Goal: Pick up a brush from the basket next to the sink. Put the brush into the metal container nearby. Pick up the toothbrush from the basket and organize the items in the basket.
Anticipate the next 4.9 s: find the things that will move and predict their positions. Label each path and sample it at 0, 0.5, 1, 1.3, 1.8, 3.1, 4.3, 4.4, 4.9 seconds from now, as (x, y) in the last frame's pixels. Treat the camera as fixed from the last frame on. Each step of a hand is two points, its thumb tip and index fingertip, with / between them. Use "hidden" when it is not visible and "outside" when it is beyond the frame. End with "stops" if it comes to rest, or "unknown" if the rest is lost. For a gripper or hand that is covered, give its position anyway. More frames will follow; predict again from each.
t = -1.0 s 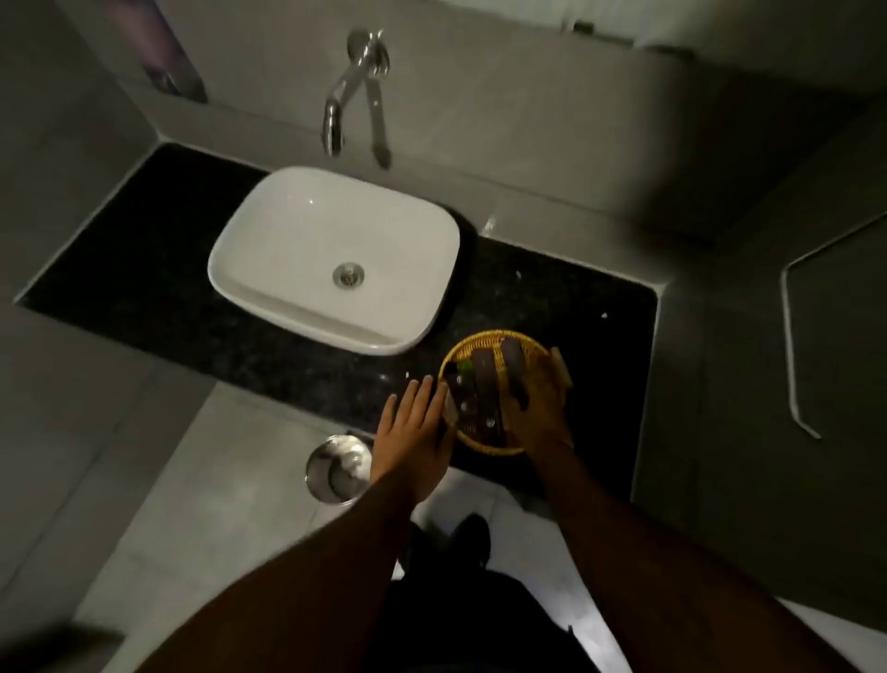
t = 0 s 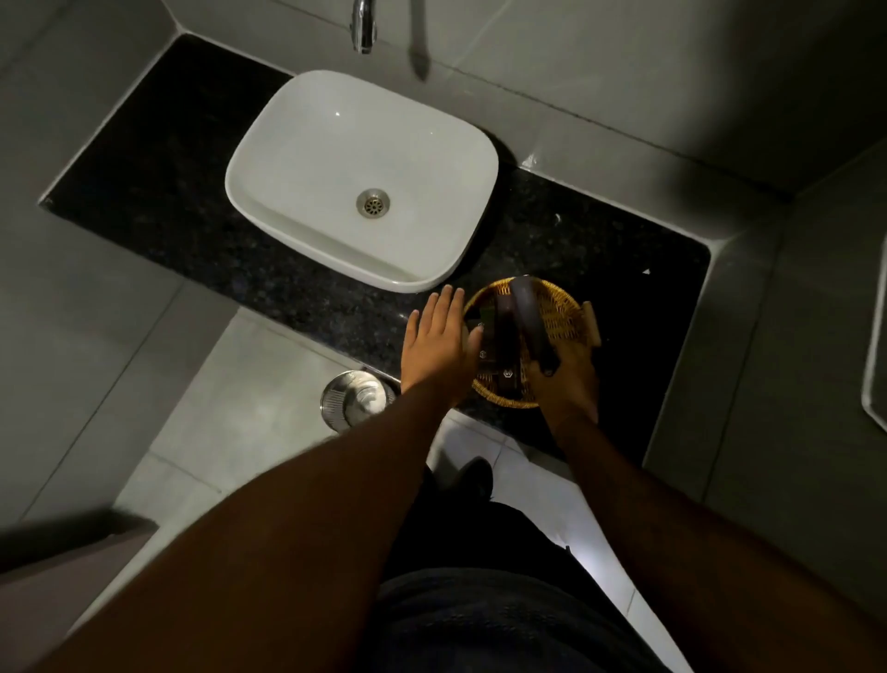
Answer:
dark slim toothbrush box: (532, 325) (513, 336) (508, 336) (508, 330) (494, 306) (520, 369) (289, 392) (293, 385) hidden
white toothbrush: hidden hidden hidden hidden hidden hidden (509, 344) (508, 356) (516, 371)
left hand: (477, 325)/(457, 287) (473, 293)/(481, 304) (449, 302)/(467, 321) (465, 300)/(472, 327) (506, 314)/(500, 314) (518, 357)/(503, 315) (308, 417)/(290, 408) (310, 406)/(290, 398) (307, 402)/(293, 380)
right hand: (532, 362)/(542, 350) (523, 374)/(528, 351) (534, 369)/(537, 346) (530, 367)/(534, 350) (510, 285)/(490, 320) (525, 357)/(512, 373) (522, 357)/(512, 386) (520, 369)/(509, 411) (525, 391)/(512, 422)

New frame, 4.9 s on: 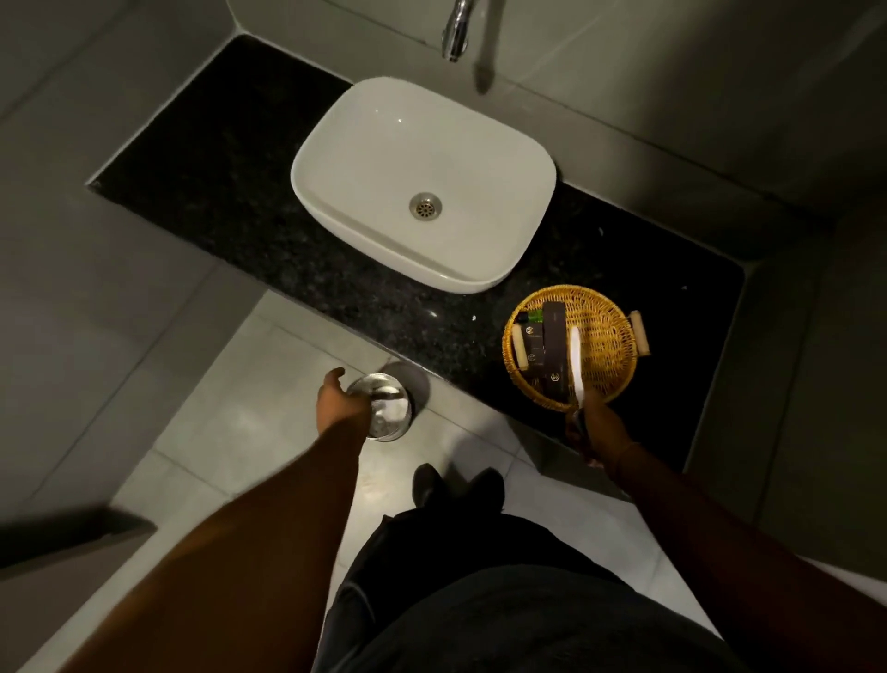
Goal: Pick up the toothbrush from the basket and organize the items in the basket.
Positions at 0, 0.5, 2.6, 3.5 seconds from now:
white toothbrush: (577, 372) (541, 385) (579, 349) (584, 347)
left hand: (361, 395)/(345, 373) (499, 328)/(505, 306) (577, 360)/(571, 365) (585, 350)/(578, 354)
right hand: (583, 392)/(574, 421) (575, 391)/(571, 411) (613, 354)/(608, 369) (608, 365)/(606, 382)

